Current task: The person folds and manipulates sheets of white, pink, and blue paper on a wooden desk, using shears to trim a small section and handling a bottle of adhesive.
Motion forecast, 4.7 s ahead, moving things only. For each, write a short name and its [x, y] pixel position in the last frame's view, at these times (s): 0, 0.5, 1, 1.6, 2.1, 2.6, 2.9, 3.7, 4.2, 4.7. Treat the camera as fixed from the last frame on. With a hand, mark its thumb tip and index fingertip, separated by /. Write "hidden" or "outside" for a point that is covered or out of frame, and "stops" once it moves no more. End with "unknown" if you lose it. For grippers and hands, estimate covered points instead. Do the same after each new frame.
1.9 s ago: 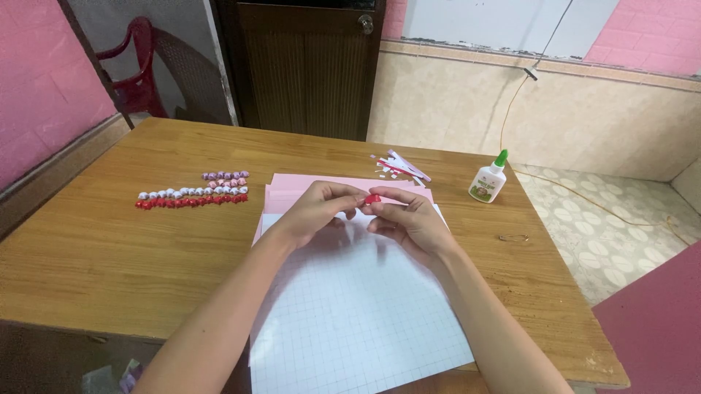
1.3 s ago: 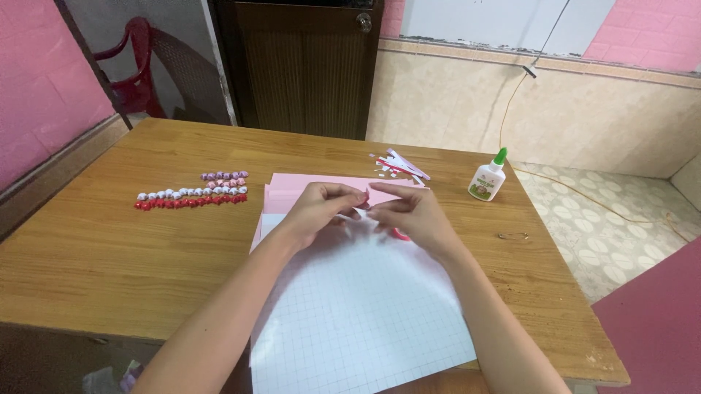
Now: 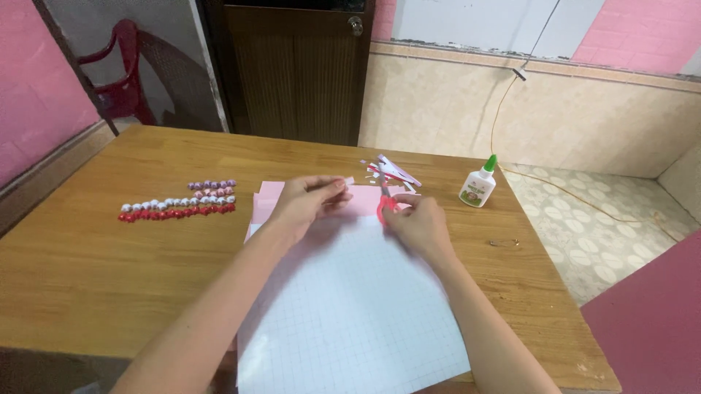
small red paper star: [343, 186] [380, 165] [382, 169] [385, 170] [367, 196] [372, 206] [372, 209] [368, 206] [368, 202] [368, 209]
pink-handled scissors: [386, 198] [401, 190] [400, 194] [402, 197] [381, 225] [373, 232] stops
left hand: [345, 185]/[344, 181] [383, 165]/[376, 148] [384, 169]/[375, 153] [389, 172]/[380, 161] [371, 190]/[371, 186] [370, 209]/[373, 194] [369, 212]/[372, 198] [365, 210]/[367, 198] [364, 204]/[366, 193] [363, 214]/[369, 203]
right hand: [383, 211]/[391, 203] [392, 192]/[390, 206] [388, 200]/[386, 209] [391, 205]/[388, 209] [384, 241]/[383, 224] [375, 202]/[377, 193] [372, 213]/[373, 207] [370, 207]/[369, 202] [370, 205]/[369, 201] [369, 211]/[369, 201]

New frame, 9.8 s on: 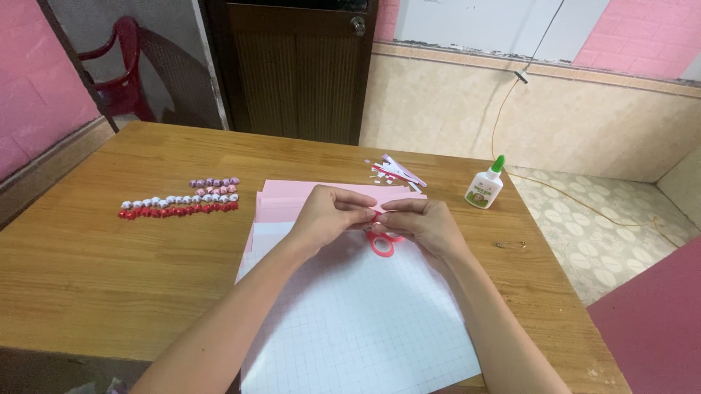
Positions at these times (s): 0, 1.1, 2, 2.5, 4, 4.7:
small red paper star: [377, 217] [375, 214] [377, 208] [376, 204] [381, 211] [386, 206]
left hand: [376, 218]/[375, 202] [374, 214]/[371, 203] [375, 208]/[377, 203] [371, 202]/[373, 201] [373, 212]/[379, 211] [375, 208]/[380, 207]

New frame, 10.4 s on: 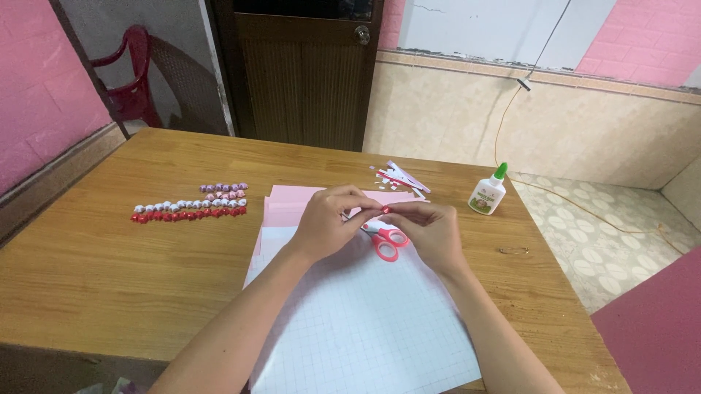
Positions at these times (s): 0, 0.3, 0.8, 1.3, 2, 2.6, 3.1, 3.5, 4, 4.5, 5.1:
small red paper star: [386, 209] [386, 208] [385, 219] [382, 218] [382, 217] [369, 211] [157, 200] [140, 220] [139, 227] stops
pink-handled scissors: [381, 238] [381, 238] [381, 238] [381, 238] [381, 238] [381, 238] [381, 238] [381, 238] [380, 238] [398, 228] [417, 224]
left hand: [376, 209]/[383, 207] [379, 208]/[381, 207] [380, 218]/[383, 220] [376, 219]/[376, 217] [373, 216]/[377, 207] [373, 217]/[374, 212] [166, 205]/[170, 196] [138, 226]/[142, 212] [277, 207]/[285, 197] [356, 289]/[354, 264] [353, 293]/[358, 265]
right hand: [385, 217]/[386, 201] [384, 219]/[386, 198] [383, 230]/[381, 211] [380, 227]/[373, 208] [385, 225]/[380, 208] [392, 213]/[389, 200] [399, 209]/[395, 206] [400, 210]/[396, 209] [382, 249]/[378, 229] [403, 239]/[392, 226] [429, 232]/[413, 220]

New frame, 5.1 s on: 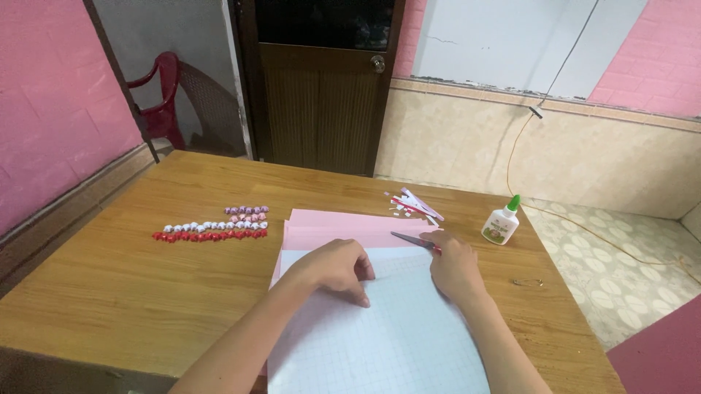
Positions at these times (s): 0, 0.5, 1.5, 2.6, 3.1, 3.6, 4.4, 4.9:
blue paper sheet with white grid backing: [375, 352] [379, 351] [366, 292] [364, 300] [362, 307] [359, 309] [358, 311] [354, 312]
left hand: [363, 308]/[368, 281] [378, 308]/[379, 278] [360, 261]/[372, 254] [412, 309]/[424, 290] [408, 322]/[422, 302] [408, 329]/[420, 298] [411, 336]/[417, 315] [411, 332]/[417, 318]
right hand: [437, 252]/[422, 240] [441, 239]/[432, 227] [465, 241]/[462, 229] [440, 333]/[454, 312] [457, 344]/[464, 314] [461, 347]/[458, 336] [466, 348]/[463, 341] [449, 361]/[446, 339]

